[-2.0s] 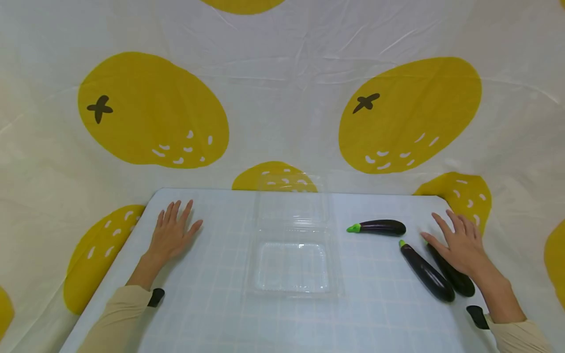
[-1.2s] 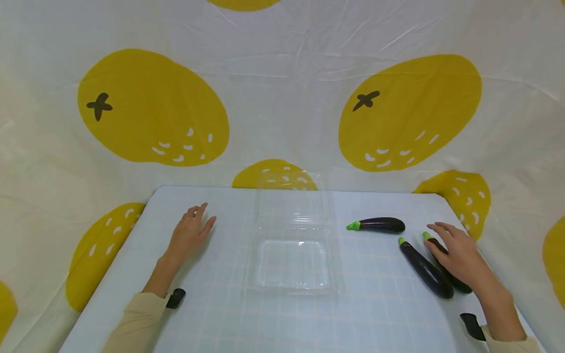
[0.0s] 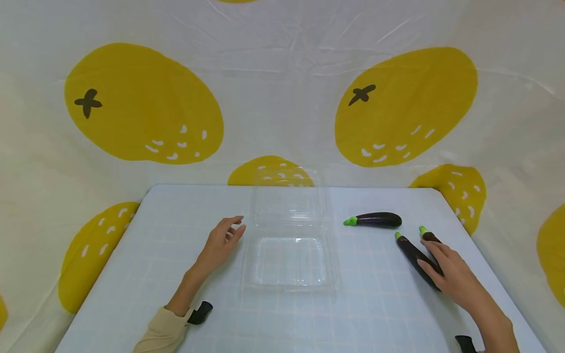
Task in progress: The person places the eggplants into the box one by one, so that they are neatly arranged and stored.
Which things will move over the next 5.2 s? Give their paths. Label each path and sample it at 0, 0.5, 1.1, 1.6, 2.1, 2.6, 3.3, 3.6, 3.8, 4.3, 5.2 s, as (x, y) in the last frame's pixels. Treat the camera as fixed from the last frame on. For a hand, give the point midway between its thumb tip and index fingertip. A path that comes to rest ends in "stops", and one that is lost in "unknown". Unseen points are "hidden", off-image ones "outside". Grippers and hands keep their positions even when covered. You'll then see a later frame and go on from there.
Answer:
dark purple eggplant with green stem: (420, 263) (420, 262) (418, 261) (413, 256) (404, 248) (390, 239) (361, 228) (350, 227) (344, 226) (327, 227) (300, 240)
right hand: (422, 255) (419, 262) (420, 269) (417, 264) (407, 255) (392, 245) (362, 234) (351, 234) (345, 234) (327, 233) (301, 247)

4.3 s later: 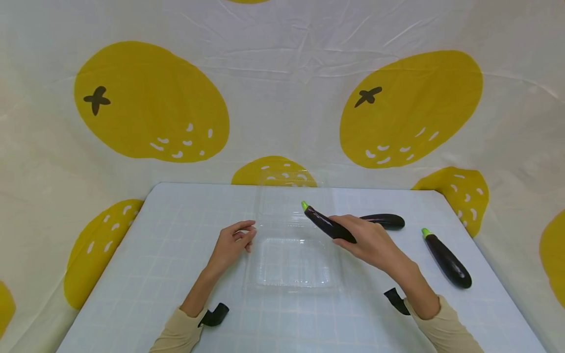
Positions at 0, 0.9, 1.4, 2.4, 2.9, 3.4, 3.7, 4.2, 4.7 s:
dark purple eggplant with green stem: (332, 227) (305, 239) (295, 254) (291, 273) stops
right hand: (332, 233) (306, 246) (297, 260) (293, 278) (292, 276) (305, 259) (314, 248) (333, 231) (353, 219)

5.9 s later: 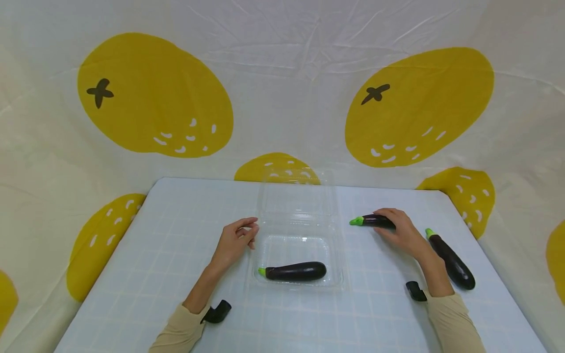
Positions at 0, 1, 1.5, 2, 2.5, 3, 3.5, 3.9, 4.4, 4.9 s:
dark purple eggplant with green stem: (380, 222) (380, 223) (380, 225) (377, 224) (371, 223) (358, 224) (339, 230) (322, 235) (307, 240) (298, 249)
right hand: (376, 224) (380, 224) (380, 226) (378, 226) (372, 227) (357, 229) (339, 235) (322, 240) (308, 246) (297, 254)

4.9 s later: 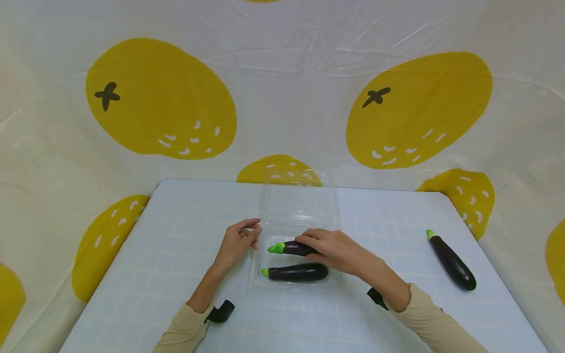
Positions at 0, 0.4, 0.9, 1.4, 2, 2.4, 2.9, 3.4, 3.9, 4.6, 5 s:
right hand: (300, 254) (297, 257) (296, 260) (296, 262) (303, 257) (315, 250) (333, 243) (355, 235) (375, 228) (407, 232) (422, 237)

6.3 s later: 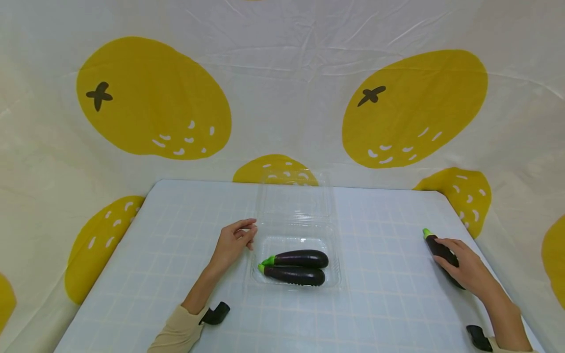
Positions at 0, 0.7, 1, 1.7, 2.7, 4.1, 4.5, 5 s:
dark purple eggplant with green stem: (448, 259) (446, 259) (443, 258) (436, 252) (418, 244) (385, 227) (372, 225) (352, 225)
right hand: (438, 253) (442, 253) (440, 252) (431, 248) (414, 240) (381, 229) (367, 226) (346, 227)

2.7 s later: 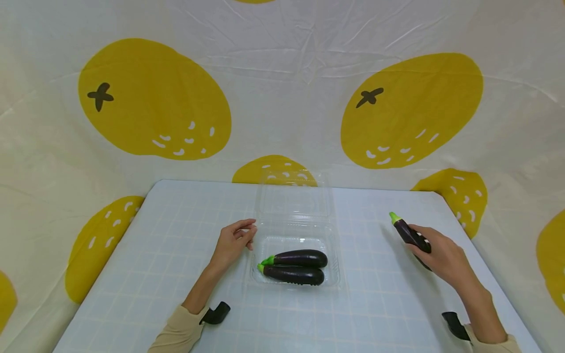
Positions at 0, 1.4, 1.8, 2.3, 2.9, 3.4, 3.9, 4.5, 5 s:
dark purple eggplant with green stem: (416, 243) (383, 226) (370, 224) (350, 224) (329, 228) (314, 232) (304, 236) (299, 240) (298, 241)
right hand: (412, 239) (379, 228) (365, 226) (345, 227) (322, 231) (308, 235) (298, 240) (293, 244) (292, 244)

